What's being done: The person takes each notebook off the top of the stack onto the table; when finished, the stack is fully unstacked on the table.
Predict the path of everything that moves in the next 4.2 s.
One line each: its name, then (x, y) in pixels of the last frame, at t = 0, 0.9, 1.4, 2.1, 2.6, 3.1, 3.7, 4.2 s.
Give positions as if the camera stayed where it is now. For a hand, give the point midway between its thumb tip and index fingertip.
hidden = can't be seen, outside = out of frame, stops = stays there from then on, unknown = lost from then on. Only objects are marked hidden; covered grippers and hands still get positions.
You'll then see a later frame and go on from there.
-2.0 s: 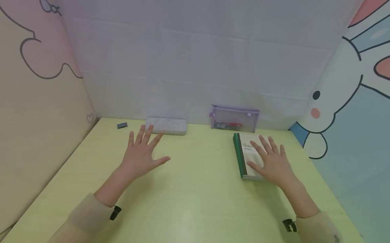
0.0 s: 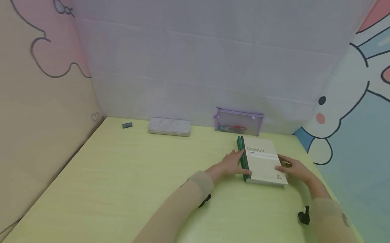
beige Gambit notebook: (264, 159) (266, 158) (265, 150) (248, 143) (231, 147) (223, 155) (220, 156) (220, 157)
left hand: (246, 161) (247, 161) (243, 152) (227, 142) (212, 146) (205, 153) stops
right hand: (275, 161) (280, 155) (280, 147) (263, 140) (248, 146) (238, 152) (232, 155) (232, 157)

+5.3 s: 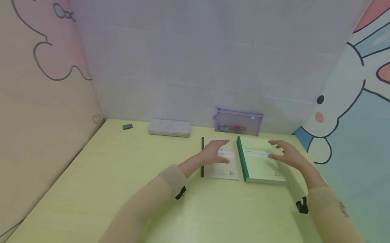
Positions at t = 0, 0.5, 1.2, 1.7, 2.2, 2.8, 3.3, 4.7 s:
green Gambit notebook: (261, 159) (261, 159) (261, 158) (260, 158) (260, 159) (259, 154) (255, 152) (218, 130)
left hand: (228, 151) (240, 155) (244, 159) (244, 160) (244, 161) (245, 159) (239, 152) (199, 126)
right hand: (268, 149) (277, 157) (273, 160) (274, 160) (273, 161) (273, 159) (270, 151) (234, 130)

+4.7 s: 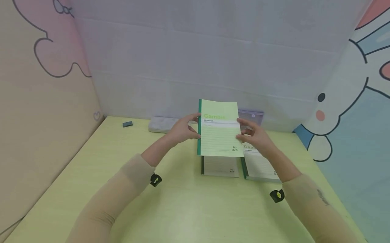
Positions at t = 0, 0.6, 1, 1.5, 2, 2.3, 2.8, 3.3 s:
green Gambit notebook: (220, 128) (198, 134) (186, 143) (180, 152) (178, 153) stops
left hand: (200, 124) (178, 131) (168, 139) (164, 148) (162, 150) (162, 149) (162, 147) (175, 140)
right hand: (236, 128) (215, 134) (203, 143) (196, 152) (193, 154) (191, 154) (192, 152) (205, 144)

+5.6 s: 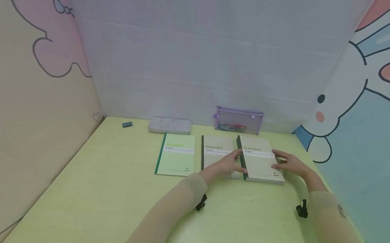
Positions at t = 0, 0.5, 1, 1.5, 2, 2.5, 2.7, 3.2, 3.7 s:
beige Gambit notebook: (261, 157) (261, 157) (260, 158) (261, 157) (259, 154) (253, 147) (250, 145) (237, 138) (220, 131)
left hand: (244, 160) (245, 157) (243, 159) (244, 160) (242, 156) (238, 147) (233, 144) (220, 134) (200, 127)
right hand: (271, 158) (271, 158) (269, 159) (268, 158) (269, 154) (266, 147) (264, 144) (255, 139) (240, 132)

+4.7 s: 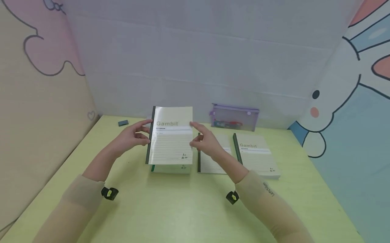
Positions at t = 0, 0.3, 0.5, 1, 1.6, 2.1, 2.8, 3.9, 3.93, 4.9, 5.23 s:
beige Gambit notebook: (171, 135) (160, 140) (154, 143) (142, 148) (137, 148) stops
left hand: (150, 131) (141, 135) (135, 139) (125, 143) (121, 144) (120, 146) (132, 136) (194, 132) (196, 133) (236, 151) (238, 153)
right hand: (189, 133) (178, 137) (172, 141) (160, 147) (154, 149) (152, 151) (162, 143) (232, 136) (234, 136) (265, 145) (265, 149)

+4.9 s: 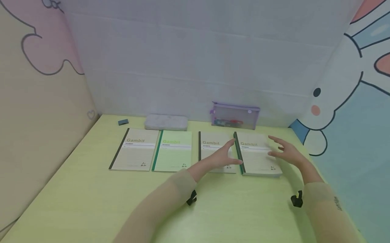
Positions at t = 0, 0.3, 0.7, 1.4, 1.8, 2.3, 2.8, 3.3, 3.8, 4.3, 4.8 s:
beige Gambit notebook: (258, 153) (258, 153) (258, 153) (259, 152) (259, 153) (260, 152) (257, 150) (249, 145) (237, 136) (219, 131) (193, 137)
left hand: (238, 150) (239, 151) (240, 151) (243, 150) (242, 153) (244, 154) (241, 151) (231, 141) (217, 131) (198, 126) (171, 131)
right hand: (267, 144) (267, 148) (265, 151) (266, 152) (265, 153) (264, 152) (266, 147) (261, 140) (252, 132) (237, 129) (215, 136)

